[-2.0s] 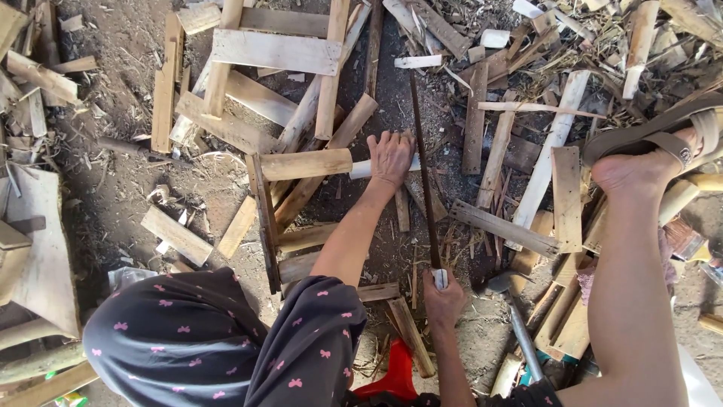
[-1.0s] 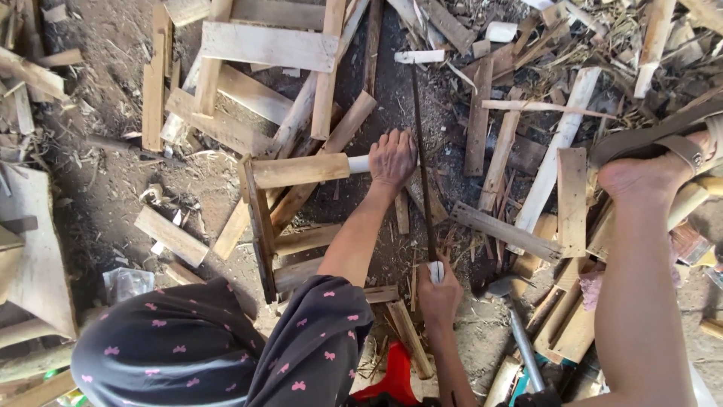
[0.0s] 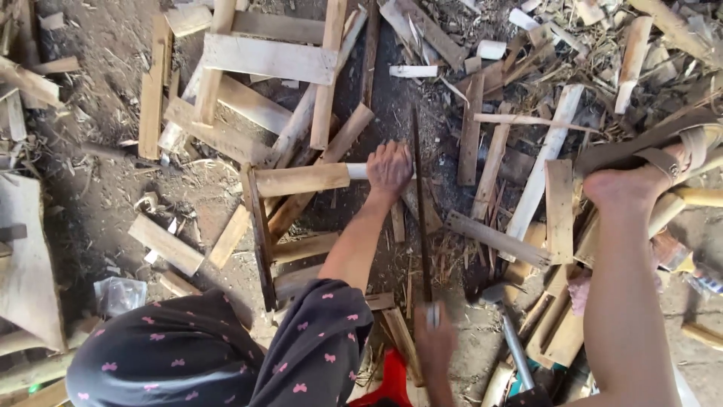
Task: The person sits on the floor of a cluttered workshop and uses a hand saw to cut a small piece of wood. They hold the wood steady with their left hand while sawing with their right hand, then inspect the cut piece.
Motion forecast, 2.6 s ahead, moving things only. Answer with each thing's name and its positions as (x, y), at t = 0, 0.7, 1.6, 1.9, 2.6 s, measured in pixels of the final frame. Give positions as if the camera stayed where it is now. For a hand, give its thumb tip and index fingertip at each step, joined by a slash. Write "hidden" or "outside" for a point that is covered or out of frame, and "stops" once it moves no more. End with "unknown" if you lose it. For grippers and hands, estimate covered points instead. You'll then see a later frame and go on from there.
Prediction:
hand saw: (425, 235) (421, 201) (433, 238) (429, 241) (428, 243)
right hand: (421, 299)/(425, 300) (418, 278)/(438, 270) (426, 311)/(439, 301) (424, 315)/(437, 304) (424, 318)/(436, 311)

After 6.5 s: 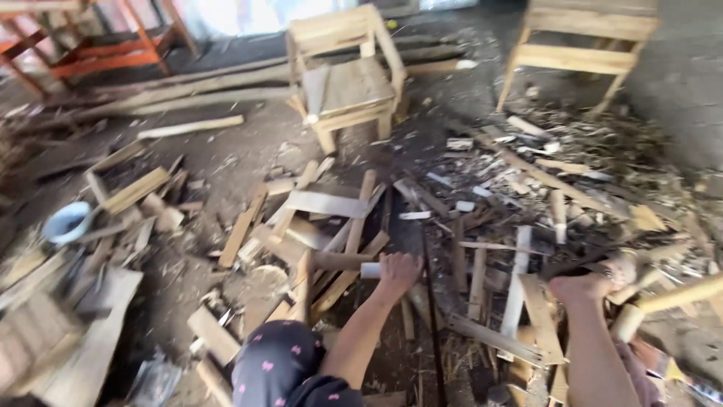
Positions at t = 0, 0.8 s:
short white piece of wood: (389, 270) (383, 284)
left hand: (422, 258)/(408, 271) (410, 269)/(404, 272)
right hand: (606, 277)/(583, 252) (602, 273)/(582, 271)

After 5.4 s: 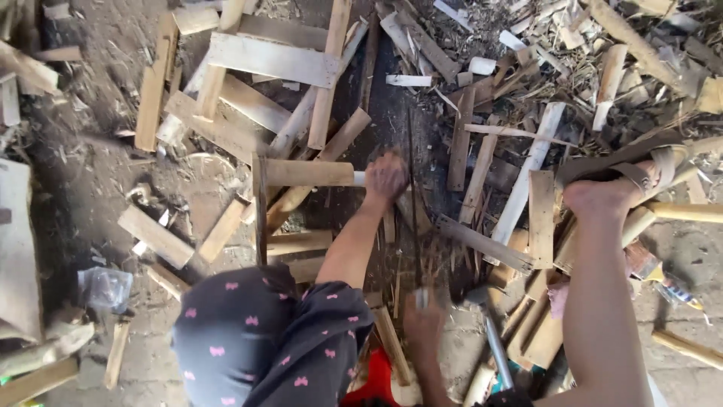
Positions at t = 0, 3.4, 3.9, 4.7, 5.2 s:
hand saw: (416, 226) (432, 240) (432, 240) (436, 221) (439, 209)
short white piece of wood: (382, 179) (397, 210) (385, 218) (371, 195) (381, 174)
left hand: (397, 155)/(396, 161) (368, 168)/(405, 184) (366, 192)/(377, 184) (384, 168)/(383, 172) (409, 162)/(397, 166)
right hand: (628, 161)/(619, 148) (640, 224)/(628, 190) (629, 210)/(613, 202) (412, 286)/(442, 280) (423, 283)/(455, 260)

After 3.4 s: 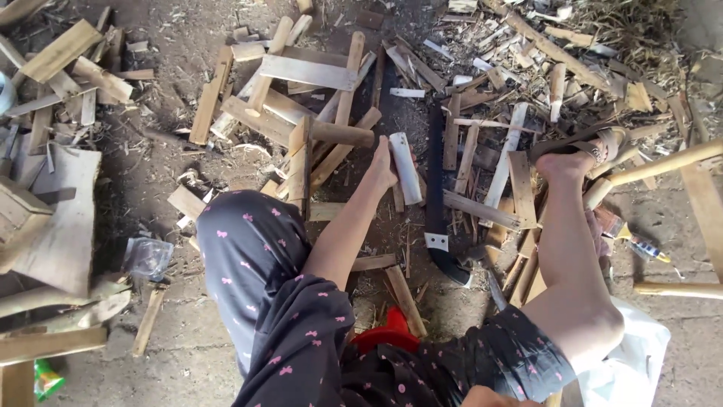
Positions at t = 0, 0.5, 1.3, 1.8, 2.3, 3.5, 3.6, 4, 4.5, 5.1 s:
hand saw: (436, 198) (436, 198) (435, 191) (437, 178) (436, 180) (421, 167) (421, 177) (424, 189) (424, 194) (420, 195)
short white piece of wood: (406, 168) (396, 175) (383, 172) (390, 156) (390, 167) (386, 163) (388, 167) (387, 164) (389, 160) (383, 161)
left hand: (382, 136)/(410, 147) (382, 149)/(389, 151) (393, 147)/(391, 156) (411, 145)/(402, 150) (414, 149)/(400, 153) (408, 148)/(402, 154) (405, 147)/(400, 155) (404, 150)/(399, 153) (408, 144)/(396, 143) (405, 141)/(401, 145)
right hand: (582, 155)/(571, 136) (575, 152)/(566, 157) (419, 250)/(445, 242) (429, 240)/(453, 220) (427, 234)/(433, 245) (423, 228)/(424, 238) (420, 234)/(422, 243) (421, 249)/(422, 255) (419, 251)/(422, 254) (417, 249)/(426, 243)

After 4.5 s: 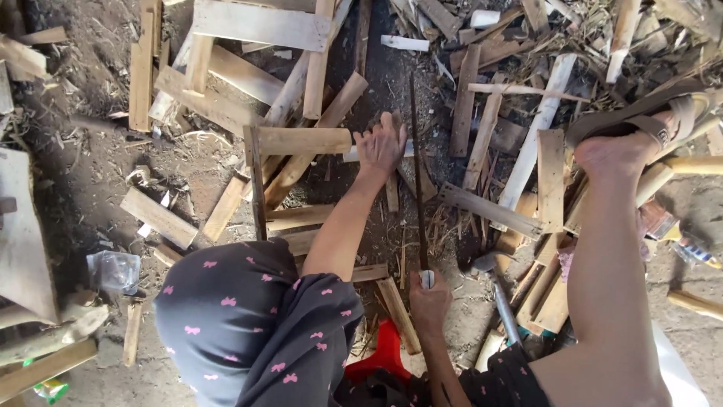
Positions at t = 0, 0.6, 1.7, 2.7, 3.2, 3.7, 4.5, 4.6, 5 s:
hand saw: (420, 206) (415, 207) (412, 197) (408, 207) (411, 208) (414, 205) (413, 191) (410, 158) (409, 159)
left hand: (404, 129)/(388, 128) (400, 126)/(395, 131) (377, 156)/(380, 130) (381, 155)/(385, 137) (386, 148)/(388, 132) (377, 156)/(382, 133) stops
right hand: (412, 275)/(417, 275) (411, 273)/(422, 262) (410, 260)/(419, 244) (407, 275)/(421, 270) (409, 273)/(421, 264) (410, 273)/(423, 256) (411, 262)/(418, 257) (413, 241)/(418, 235) (409, 234)/(415, 226)

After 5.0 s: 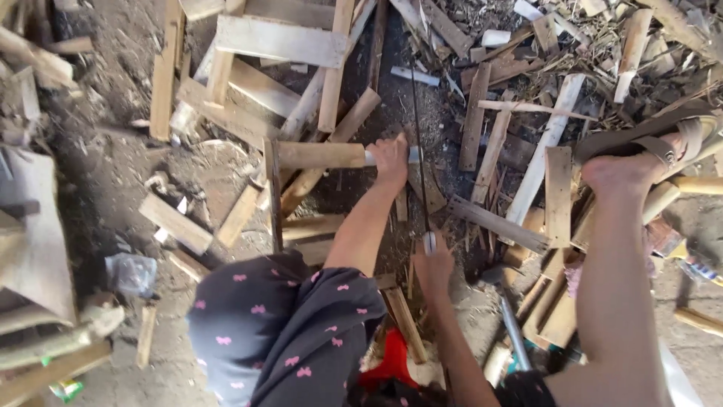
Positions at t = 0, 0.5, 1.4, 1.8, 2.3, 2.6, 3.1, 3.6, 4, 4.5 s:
hand saw: (421, 172) (429, 218) (424, 193) (424, 185) (430, 221) (427, 196) (425, 181) (424, 218) (426, 212) (429, 225)
left hand: (392, 162)/(399, 148) (400, 158)/(403, 147) (385, 153)/(390, 159) (388, 157)/(390, 162) (385, 158)/(392, 157) (388, 159)/(391, 154) (387, 156)/(392, 161) (386, 154)/(393, 160) (389, 161)/(394, 157) (394, 164)/(399, 154)
right hand: (420, 245)/(426, 237) (423, 286)/(434, 271) (422, 264)/(431, 249) (422, 258)/(433, 248) (427, 293)/(439, 277) (425, 273)/(428, 269) (420, 254)/(432, 241) (418, 283)/(427, 275) (421, 279)/(432, 267) (423, 283)/(422, 296)

